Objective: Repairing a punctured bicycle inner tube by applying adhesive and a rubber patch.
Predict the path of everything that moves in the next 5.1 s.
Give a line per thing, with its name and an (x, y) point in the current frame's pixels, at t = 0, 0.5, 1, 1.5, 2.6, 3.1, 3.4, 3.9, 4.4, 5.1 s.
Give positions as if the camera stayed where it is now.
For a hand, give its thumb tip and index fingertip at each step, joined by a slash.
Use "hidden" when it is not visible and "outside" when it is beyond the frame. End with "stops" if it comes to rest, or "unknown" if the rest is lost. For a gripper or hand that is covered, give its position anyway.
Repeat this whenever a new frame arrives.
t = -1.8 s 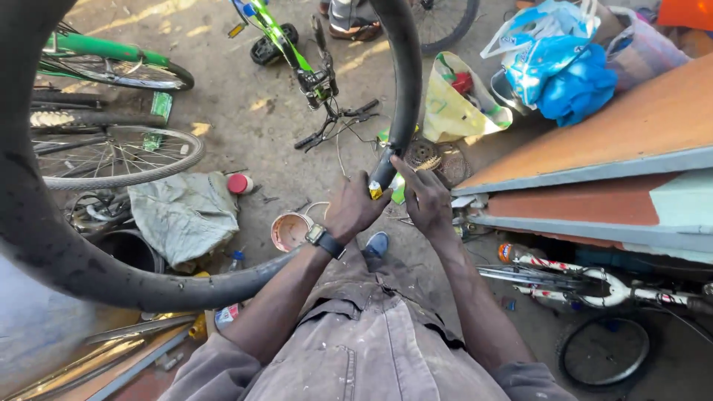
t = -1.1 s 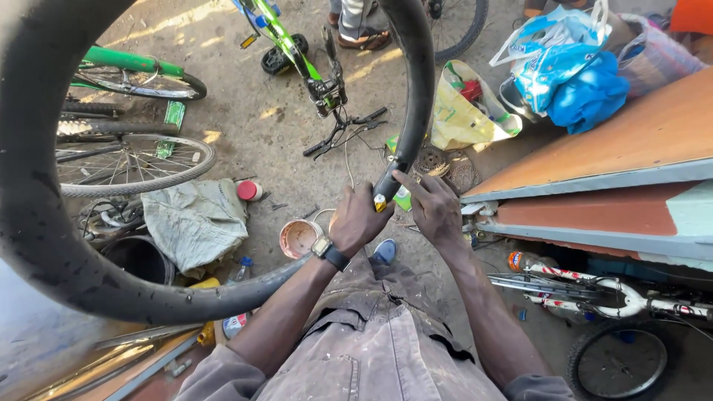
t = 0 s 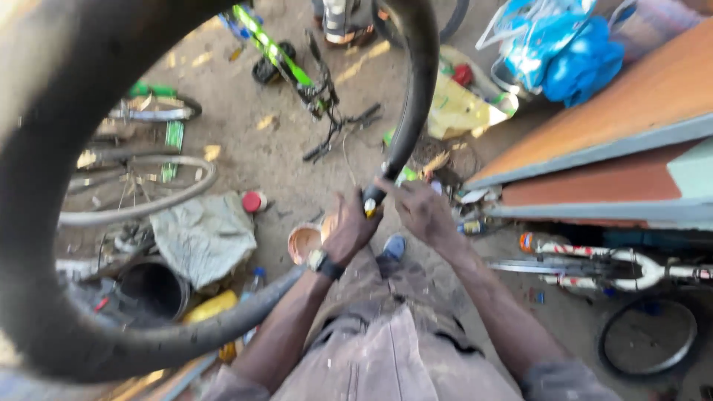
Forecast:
right hand: (398, 191)/(376, 176) (409, 196)/(393, 174) (405, 197)/(392, 173) (400, 187)/(384, 165) (408, 187)/(394, 160) (408, 188)/(395, 163) (411, 189)/(397, 164) (403, 198)/(387, 181) (419, 212)/(403, 203) (417, 211)/(403, 198)

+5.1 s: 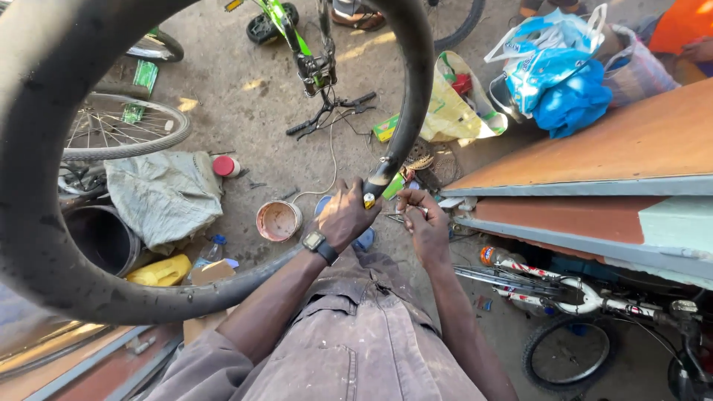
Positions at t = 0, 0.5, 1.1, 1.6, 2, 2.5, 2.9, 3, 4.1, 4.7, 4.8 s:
black bicycle inner tube: (401, 143) (408, 141) (418, 137) (421, 140) (423, 141) (442, 150) (477, 139) (463, 153) (463, 158) (452, 152) (451, 152)
small yellow glue tube: (369, 202) (374, 199) (376, 195) (380, 197) (380, 197) (395, 201) (412, 190) (410, 194) (406, 198) stops
small foil-backed rubber patch: (397, 218) (414, 217) (403, 233) (408, 238) hidden hidden hidden hidden hidden (425, 214) (426, 214)
left hand: (388, 201)/(363, 193) (390, 196)/(367, 187) (388, 196)/(366, 187) (391, 200)/(370, 188) (390, 203)/(370, 190) (402, 203)/(390, 194) (404, 186)/(403, 172) (405, 189)/(401, 174) (405, 204)/(395, 182) stops
right hand: (410, 212)/(399, 196) (422, 201)/(405, 205) (404, 226)/(397, 218) (411, 226)/(395, 216) (401, 208)/(389, 200) (399, 201)/(401, 197) (424, 199)/(424, 177) (427, 199)/(427, 175) (413, 206)/(414, 191) (407, 197)/(416, 184) (408, 198)/(414, 185)

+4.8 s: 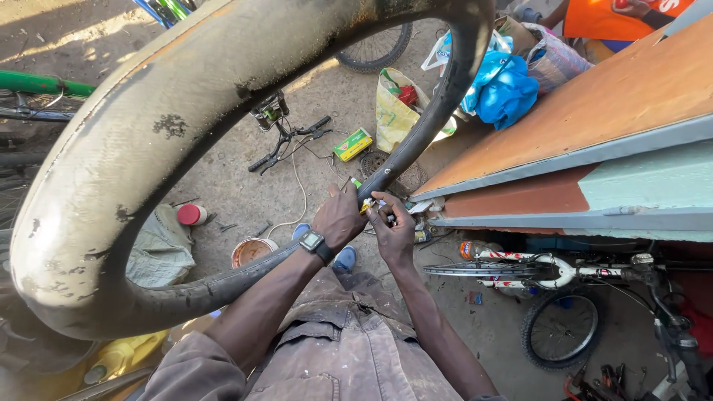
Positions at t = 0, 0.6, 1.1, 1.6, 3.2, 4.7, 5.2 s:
black bicycle inner tube: (402, 156) (406, 155) (405, 149) (402, 156) (408, 145) (331, 134) (318, 146)
small yellow glue tube: (367, 206) (376, 210) (364, 194) (365, 178) (372, 193) (327, 187) (329, 180)
left hand: (368, 212)/(353, 197) (369, 222)/(355, 199) (362, 217)/(351, 192) (351, 218)/(350, 192) (355, 214)/(355, 180) (318, 203)/(312, 191) (312, 197)/(305, 192)
right hand: (370, 207)/(374, 193) (374, 215)/(380, 204) (377, 188)/(374, 197) (374, 174)/(377, 197) (379, 186)/(381, 196) unknown

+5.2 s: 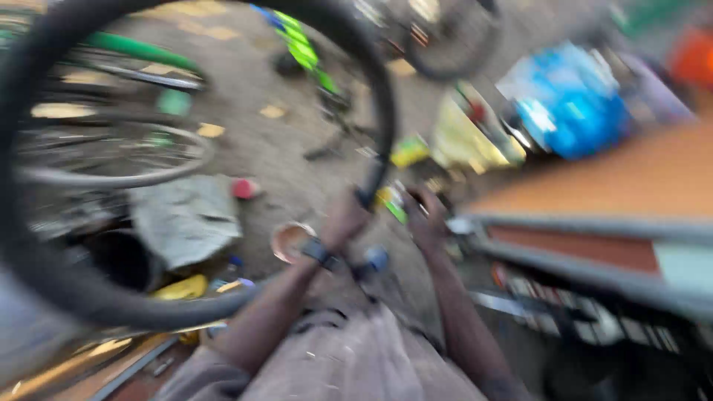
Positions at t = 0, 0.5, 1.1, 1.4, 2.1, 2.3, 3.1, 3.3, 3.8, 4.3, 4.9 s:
black bicycle inner tube: (380, 162) (387, 128) (399, 114) (410, 120) (492, 170) (504, 191) (533, 199) (527, 198) (522, 195) (509, 201) (537, 207)
small yellow glue tube: (384, 197) (380, 176) (385, 162) (392, 168) (449, 211) (453, 228) (468, 245) (462, 242) (480, 241) (477, 244) (562, 284)
left hand: (365, 211)/(358, 203) (369, 189)/(358, 176) (372, 175)/(365, 161) (380, 180)/(376, 163) (428, 216)/(426, 200) (438, 226)/(434, 211) (458, 238)/(445, 231) (448, 236)/(444, 229) (470, 240)/(463, 225) (461, 254)/(455, 235) (491, 260)/(488, 239)
right hand: (404, 193)/(404, 186) (396, 173)/(396, 162) (401, 150)/(396, 169) (410, 156)/(405, 160) (461, 216)/(460, 212) (472, 231)/(467, 228) (517, 221)/(520, 227) (511, 219)/(513, 220) (504, 246)/(490, 247) (491, 241)/(485, 236) (592, 303)/(584, 300)

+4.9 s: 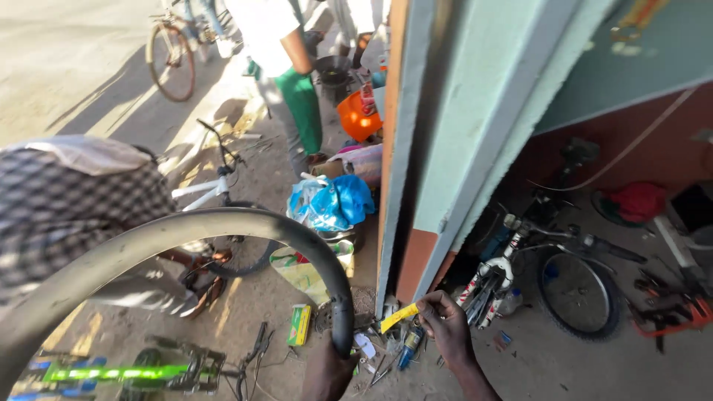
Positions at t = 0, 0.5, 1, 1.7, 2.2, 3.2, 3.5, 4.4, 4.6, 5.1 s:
black bicycle inner tube: (340, 295) (472, 225) outside outside (522, 102) (299, 301) (285, 308) (298, 309) (302, 311) (313, 307)
small yellow glue tube: (399, 317) (586, 245) outside hidden hidden hidden hidden hidden hidden hidden
left hand: (360, 357)/(344, 346) (482, 302)/(459, 273) (680, 152)/(613, 125) (645, 120)/(585, 104) (551, 215)/(504, 203) (316, 372)/(296, 369) (297, 387)/(282, 381) (303, 385)/(272, 368) (309, 388)/(295, 382) (321, 380)/(305, 372)
right hand: (420, 306)/(420, 309) (669, 270)/(670, 264) outside outside (680, 179)/(665, 164) (313, 339)/(277, 337) (309, 354)/(273, 347) (315, 349)/(285, 333) (317, 355)/(291, 338) (333, 350)/(309, 331)

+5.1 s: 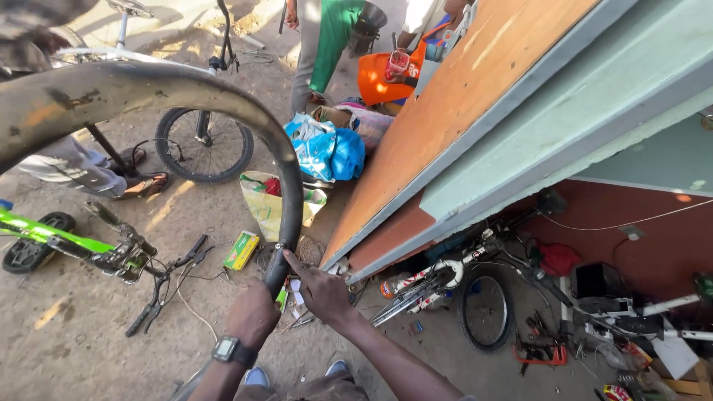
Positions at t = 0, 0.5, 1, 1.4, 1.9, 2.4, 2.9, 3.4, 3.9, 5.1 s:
black bicycle inner tube: (290, 232) (308, 221) (313, 220) (319, 226) (324, 236) (316, 241) (311, 239) (318, 255) (327, 270) (292, 267)
small foil-backed rubber patch: hidden hidden (334, 286) (322, 296) (323, 300) (323, 303) (323, 307) hidden hidden (354, 293)
left hand: (275, 301)/(260, 289) (292, 295)/(276, 285) (300, 292)/(278, 278) (298, 298)/(275, 280) (283, 300)/(270, 279) (288, 309)/(267, 289) (302, 313)/(280, 299) (312, 337)/(288, 318) (305, 349)/(294, 323) (332, 306)/(328, 306)
right hand: (302, 278)/(287, 252) (320, 270)/(310, 243) (330, 272)/(318, 251) (318, 278)/(303, 255) (313, 279)/(296, 255) (319, 297)/(307, 269) (320, 291)/(313, 262) (339, 267)/(340, 249) (329, 251)/(321, 253) (346, 282)/(342, 255)

